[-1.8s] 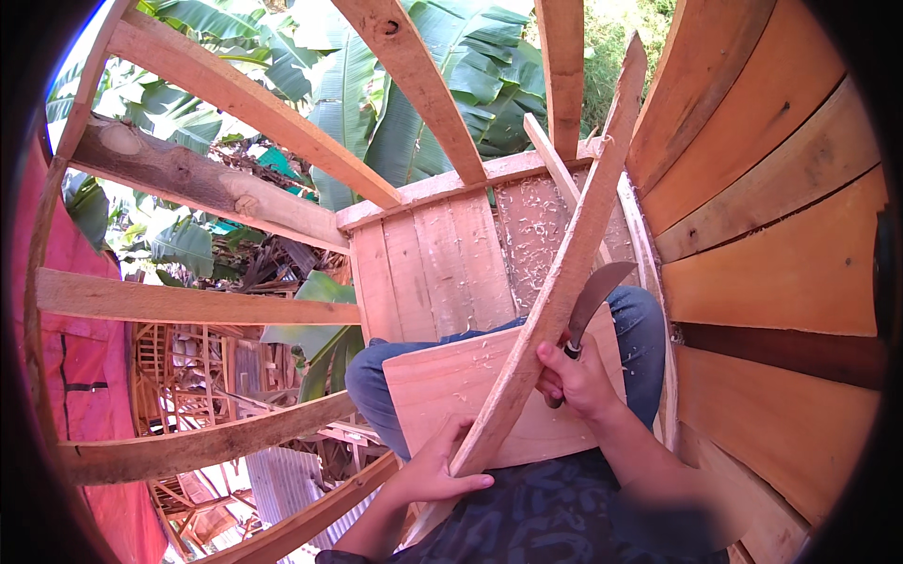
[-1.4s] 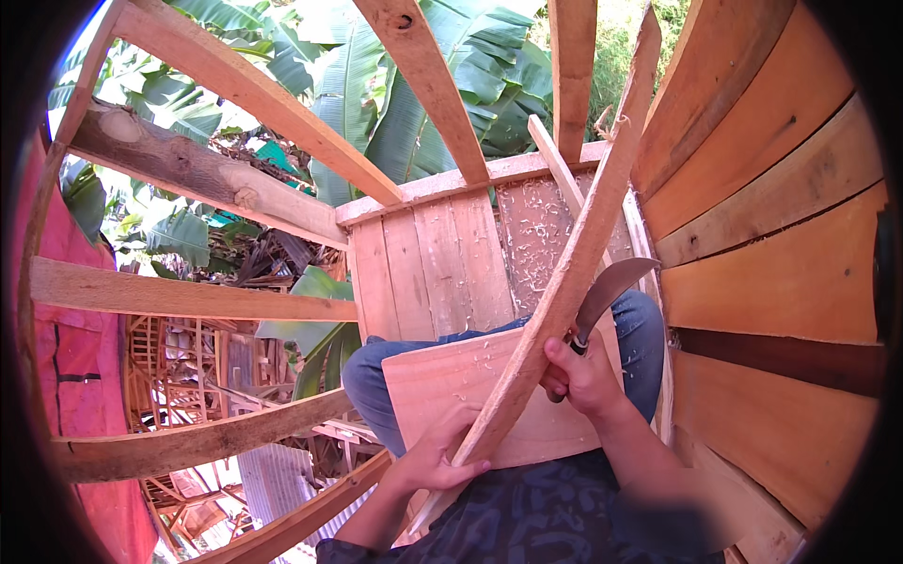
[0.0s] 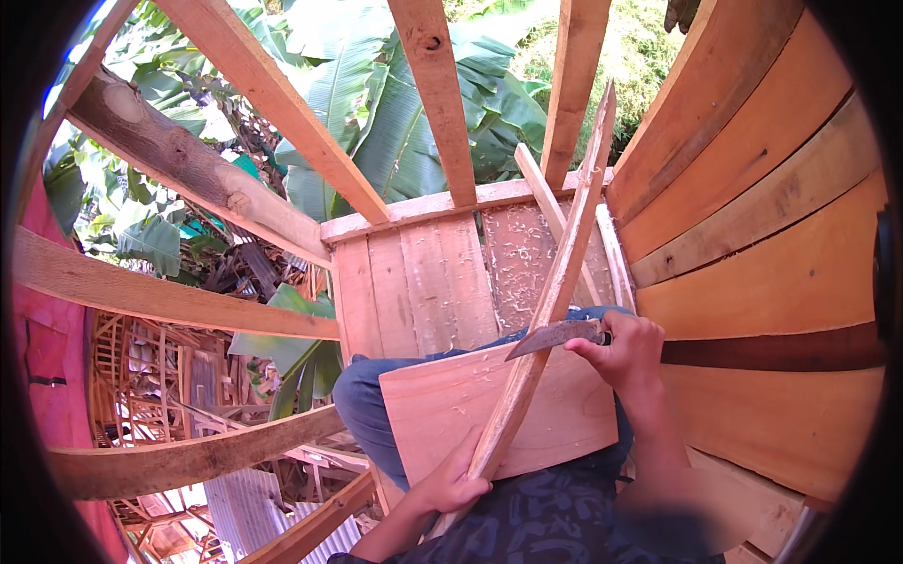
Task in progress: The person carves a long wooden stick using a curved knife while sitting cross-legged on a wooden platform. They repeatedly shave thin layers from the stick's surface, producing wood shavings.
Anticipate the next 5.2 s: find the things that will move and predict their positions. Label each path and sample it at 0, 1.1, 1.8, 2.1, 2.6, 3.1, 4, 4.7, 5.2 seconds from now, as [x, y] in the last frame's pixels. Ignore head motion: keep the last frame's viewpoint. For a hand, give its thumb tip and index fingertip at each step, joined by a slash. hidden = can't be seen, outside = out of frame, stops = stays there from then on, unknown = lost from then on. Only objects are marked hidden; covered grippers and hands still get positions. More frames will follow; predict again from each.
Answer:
long wooden stick: [549, 313] [535, 294] [538, 302] [536, 302] [545, 306] [552, 308] [552, 311] [544, 310] [553, 305]
curved knife: [564, 333] [556, 305] [559, 316] [527, 344] [544, 330] [559, 329] [532, 365] [542, 351] [556, 342]
left hand: [486, 488]/[498, 426] [473, 484]/[487, 418] [479, 483]/[482, 422] [475, 484]/[482, 419] [476, 486]/[486, 423] [479, 491]/[491, 426] [476, 494]/[490, 429] stops
right hand: [559, 346]/[613, 343] [555, 322]/[587, 334] [545, 329]/[596, 323] [530, 351]/[559, 350] [540, 350]/[561, 349] [557, 344]/[581, 344] [551, 355]/[574, 349] [550, 361]/[567, 352] [558, 357]/[576, 360]

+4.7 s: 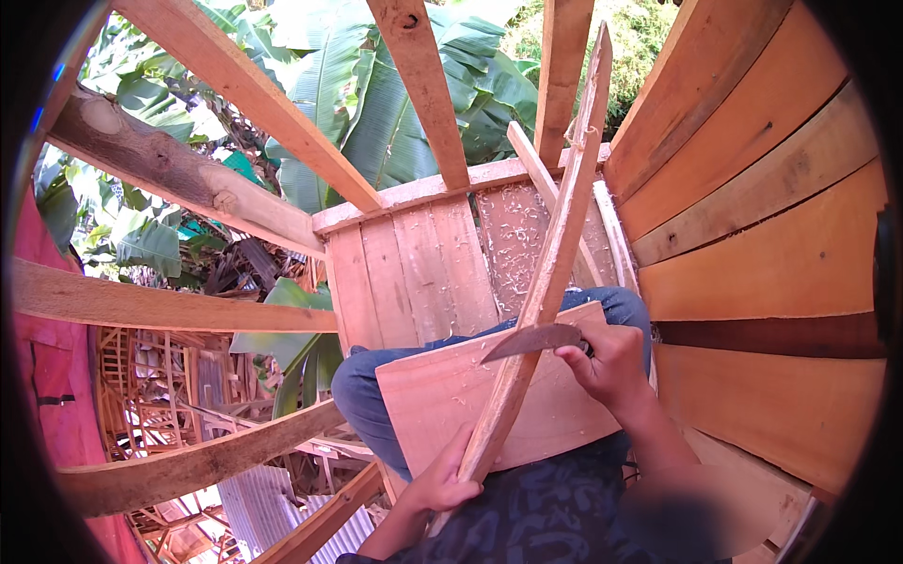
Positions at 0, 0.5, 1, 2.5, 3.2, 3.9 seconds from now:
long wooden stick: [545, 293] [554, 288] [567, 286] [583, 290] [577, 290] [584, 287]
curved knife: [543, 337] [558, 328] [581, 319] [562, 363] [571, 336] [722, 258]
left hand: [479, 491]/[488, 419] [478, 493]/[490, 423] [480, 493]/[495, 422] [481, 498]/[501, 430] stops
right hand: [552, 349]/[570, 338] [561, 344]/[580, 346] [570, 344]/[570, 337] [563, 397]/[576, 408] [568, 367]/[571, 371] [684, 270]/[679, 306]

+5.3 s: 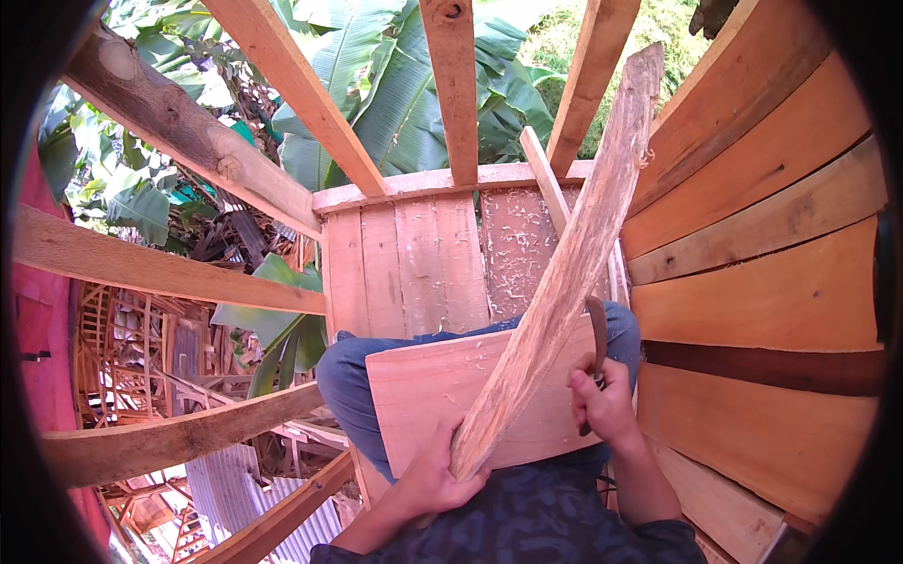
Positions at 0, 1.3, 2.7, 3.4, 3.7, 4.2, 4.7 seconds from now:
long wooden stick: [562, 293] [544, 320] [527, 347] [527, 350] [530, 349] [543, 358] [542, 362]
curved knife: [598, 341] [569, 384] [523, 404] [533, 399] [588, 376] [625, 356] [646, 339]
left hand: [488, 473]/[472, 415] [484, 475]/[494, 438] [486, 458]/[484, 417] [484, 460]/[483, 422] [489, 461]/[486, 424] [496, 464]/[490, 432] [495, 465]/[488, 432]
right hand: [570, 374]/[572, 378] [545, 396]/[552, 406] [524, 415]/[562, 420] [541, 401]/[574, 412] [585, 393]/[610, 408] [615, 381]/[634, 400] [640, 356]/[654, 383]

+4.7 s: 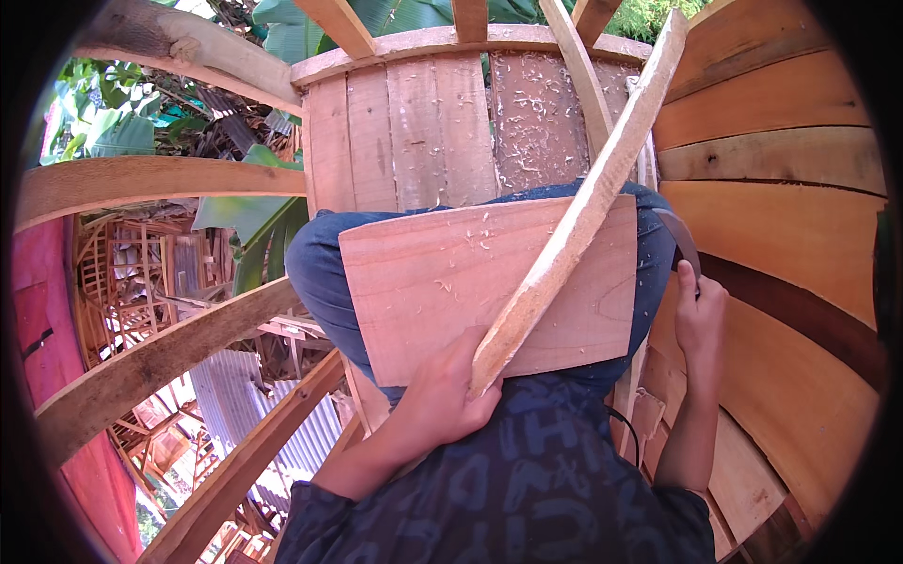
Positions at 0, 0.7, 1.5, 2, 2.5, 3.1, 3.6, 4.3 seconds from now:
long wooden stick: [564, 248] [544, 243] [554, 240] [562, 232] [563, 240] [576, 241] stops
curved knife: [684, 243] [659, 225] [524, 328] [531, 321] [689, 210] [605, 258] [705, 215] [719, 217]
right hand: [677, 262]/[686, 298] [638, 255]/[651, 288] [530, 347]/[568, 350] [553, 329]/[592, 338] [693, 226]/[695, 276] [603, 276]/[632, 291] [695, 231]/[705, 272] [705, 228]/[712, 270]

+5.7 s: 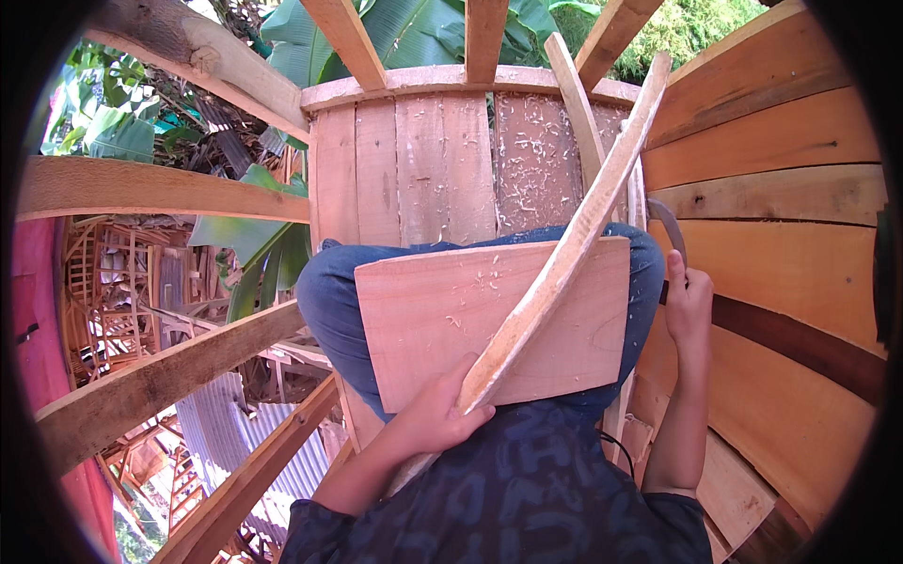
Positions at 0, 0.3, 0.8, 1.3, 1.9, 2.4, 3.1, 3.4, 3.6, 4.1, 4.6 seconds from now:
long wooden stick: [559, 271] [557, 264] [558, 268] [571, 275] [563, 270] [538, 252] [564, 262] stops
curved knife: [672, 230] [580, 283] [560, 299] [598, 288] [655, 247] [596, 294] [556, 320] [576, 294] [660, 237] [574, 292] [680, 236]
left hand: [491, 410]/[488, 365] [495, 406]/[492, 362] [497, 403]/[492, 363] [502, 404]/[492, 366] [485, 411]/[477, 370] [475, 397]/[449, 347] [483, 398]/[452, 349] stops
right hand: [667, 252]/[666, 292] [578, 299]/[607, 314] [571, 313]/[601, 331] [597, 300]/[628, 317] [653, 264]/[664, 301] [593, 319]/[599, 317] [561, 338]/[588, 346] [587, 307]/[615, 321] [655, 258]/[662, 289] [580, 308]/[611, 319] [672, 254]/[680, 291]

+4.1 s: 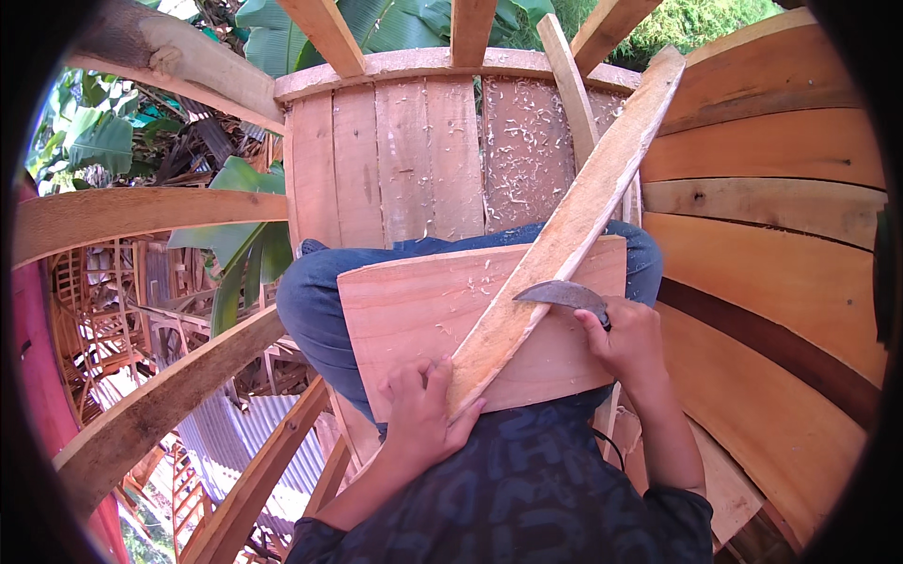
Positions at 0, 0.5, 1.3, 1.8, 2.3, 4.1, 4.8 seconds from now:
curved knife: [570, 295] [681, 238] [665, 240] [619, 241] [578, 281] [566, 307] [676, 228]
right hand: [576, 313]/[608, 322] [673, 257]/[678, 293] [658, 259]/[662, 293] [623, 266]/[636, 295] [578, 299]/[608, 313] [573, 320]/[601, 336] [675, 254]/[681, 291]

